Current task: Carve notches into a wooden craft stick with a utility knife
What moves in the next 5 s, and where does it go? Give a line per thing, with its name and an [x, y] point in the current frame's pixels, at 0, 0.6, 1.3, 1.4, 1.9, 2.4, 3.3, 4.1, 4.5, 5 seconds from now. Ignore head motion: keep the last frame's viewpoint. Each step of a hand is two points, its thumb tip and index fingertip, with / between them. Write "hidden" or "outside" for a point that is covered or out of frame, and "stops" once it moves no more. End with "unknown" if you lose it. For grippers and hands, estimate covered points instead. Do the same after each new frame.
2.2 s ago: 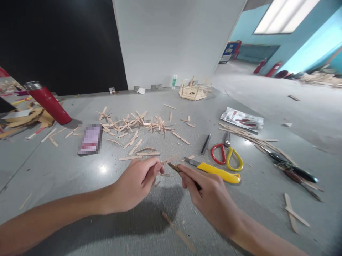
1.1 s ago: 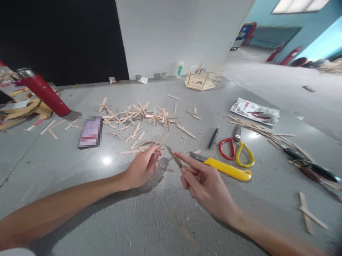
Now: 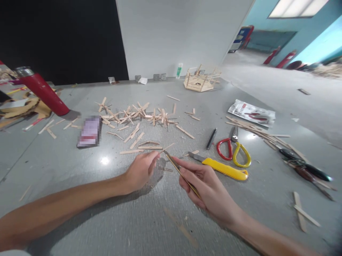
gold pen-style craft knife: [182, 176] [175, 169] [178, 166] [187, 159] [178, 166] [178, 168] [184, 161] [180, 168] stops
right hand: [178, 166]/[168, 158] [173, 171]/[164, 165] [178, 163]/[172, 156] [184, 160]/[175, 153] [178, 169]/[171, 157] [179, 170]/[172, 158] [184, 162]/[176, 153] [179, 164]/[170, 156] stops

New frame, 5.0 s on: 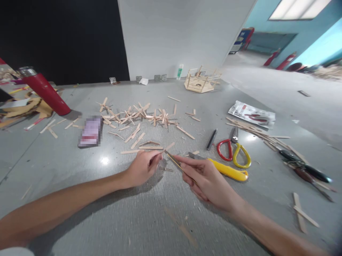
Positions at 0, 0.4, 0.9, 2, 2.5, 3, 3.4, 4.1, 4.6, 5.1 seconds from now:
wooden craft stick: [165, 150] [164, 150] [165, 152] [162, 150] [183, 168] [189, 179] [184, 184] [187, 178] [165, 167] [160, 172]
gold pen-style craft knife: [182, 170] [184, 170] [178, 168] [189, 173] [208, 159] [218, 172] [211, 179] [214, 170] [193, 165] [193, 165]
yellow utility knife: [223, 169] [223, 169] [223, 169] [223, 169] [223, 169] [223, 169] [223, 169] [223, 169] [207, 160] [211, 147]
left hand: [163, 156]/[160, 166] [162, 157]/[160, 165] [164, 157]/[156, 168] [162, 154]/[160, 165] [178, 171]/[183, 171] [182, 181]/[180, 184] [179, 187]/[177, 193] [178, 179]/[176, 190] [160, 167]/[152, 177] [158, 170]/[146, 175]
right hand: [179, 164]/[170, 157] [181, 163]/[171, 156] [178, 168]/[169, 162] [189, 170]/[179, 162] [193, 162]/[186, 160] [200, 175]/[193, 178] [190, 182]/[186, 186] [200, 170]/[191, 170] [200, 163]/[201, 163] [211, 158]/[204, 159]

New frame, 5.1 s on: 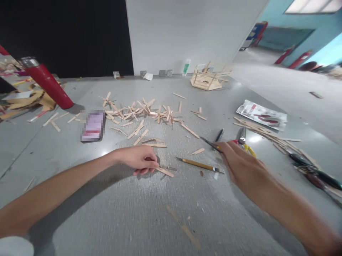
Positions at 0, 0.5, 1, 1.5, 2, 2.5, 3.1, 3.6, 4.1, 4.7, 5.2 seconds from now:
yellow utility knife: [218, 147] [180, 181] [188, 183] [185, 182] [186, 180] [186, 179] [184, 185] [221, 195] [221, 202] stops
right hand: [218, 158]/[210, 159] [193, 184]/[170, 169] [198, 189]/[169, 173] [193, 186]/[170, 173] [193, 183]/[169, 171] [192, 180]/[173, 172] [185, 179]/[173, 177] [183, 180]/[172, 178] [182, 178]/[176, 182] [182, 177]/[174, 176] [182, 176]/[176, 180]

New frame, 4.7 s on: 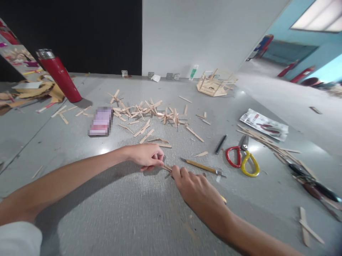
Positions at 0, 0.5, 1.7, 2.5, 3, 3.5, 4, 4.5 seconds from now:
yellow utility knife: [223, 199] [222, 201] [225, 189] [224, 188] [223, 191] [224, 186] stops
right hand: [186, 177]/[178, 176] [186, 176]/[180, 179] [183, 174]/[176, 175] stops

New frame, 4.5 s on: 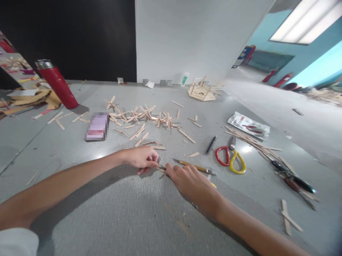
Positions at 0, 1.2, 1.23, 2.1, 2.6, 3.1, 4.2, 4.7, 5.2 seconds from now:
wooden craft stick: [161, 169] [161, 169] [161, 169] [161, 169] [161, 169] [161, 168] [189, 180] [189, 185] [183, 185]
yellow utility knife: [213, 186] [213, 183] [213, 184] [211, 190] [210, 190] [210, 192] [219, 191] [216, 191] [216, 205]
left hand: [164, 170]/[152, 167] [163, 170]/[152, 168] [163, 170]/[152, 168] [164, 170]/[151, 167] [164, 171]/[151, 168] [163, 170]/[151, 167] [182, 187]/[190, 179] [178, 194]/[186, 193] [173, 185]/[178, 191]
right hand: [177, 174]/[170, 172] [175, 173]/[170, 173] [175, 174]/[170, 172] [177, 175]/[172, 176] [176, 175]/[172, 178] [178, 175]/[172, 177] [199, 176]/[196, 180] [196, 180]/[193, 186] [192, 190]/[188, 190]

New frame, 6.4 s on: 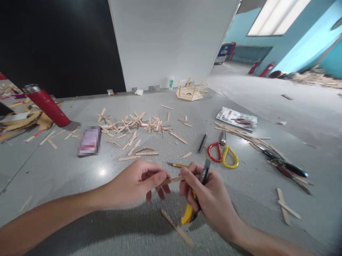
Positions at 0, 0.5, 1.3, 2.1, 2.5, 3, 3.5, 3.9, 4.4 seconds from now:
wooden craft stick: [174, 180] [174, 182] [173, 183] [171, 175] [173, 173] [173, 178] [153, 151] [160, 157] [162, 164]
yellow utility knife: [194, 196] [196, 200] [194, 201] [202, 188] [199, 199] [189, 193] [184, 166] [181, 161] [186, 171]
left hand: [170, 175]/[173, 187] [176, 187]/[167, 190] [169, 186]/[170, 190] [168, 183]/[173, 193] [173, 187]/[179, 193] [173, 198]/[178, 202] [156, 160]/[153, 168] [157, 158]/[158, 167] [158, 162]/[154, 172]
right hand: [180, 167]/[186, 184] [181, 170]/[188, 186] [178, 172]/[185, 188] [182, 173]/[184, 164] [179, 186]/[171, 181] [175, 187]/[174, 190] [181, 169]/[176, 166] [191, 174]/[172, 156] [186, 172]/[173, 164]

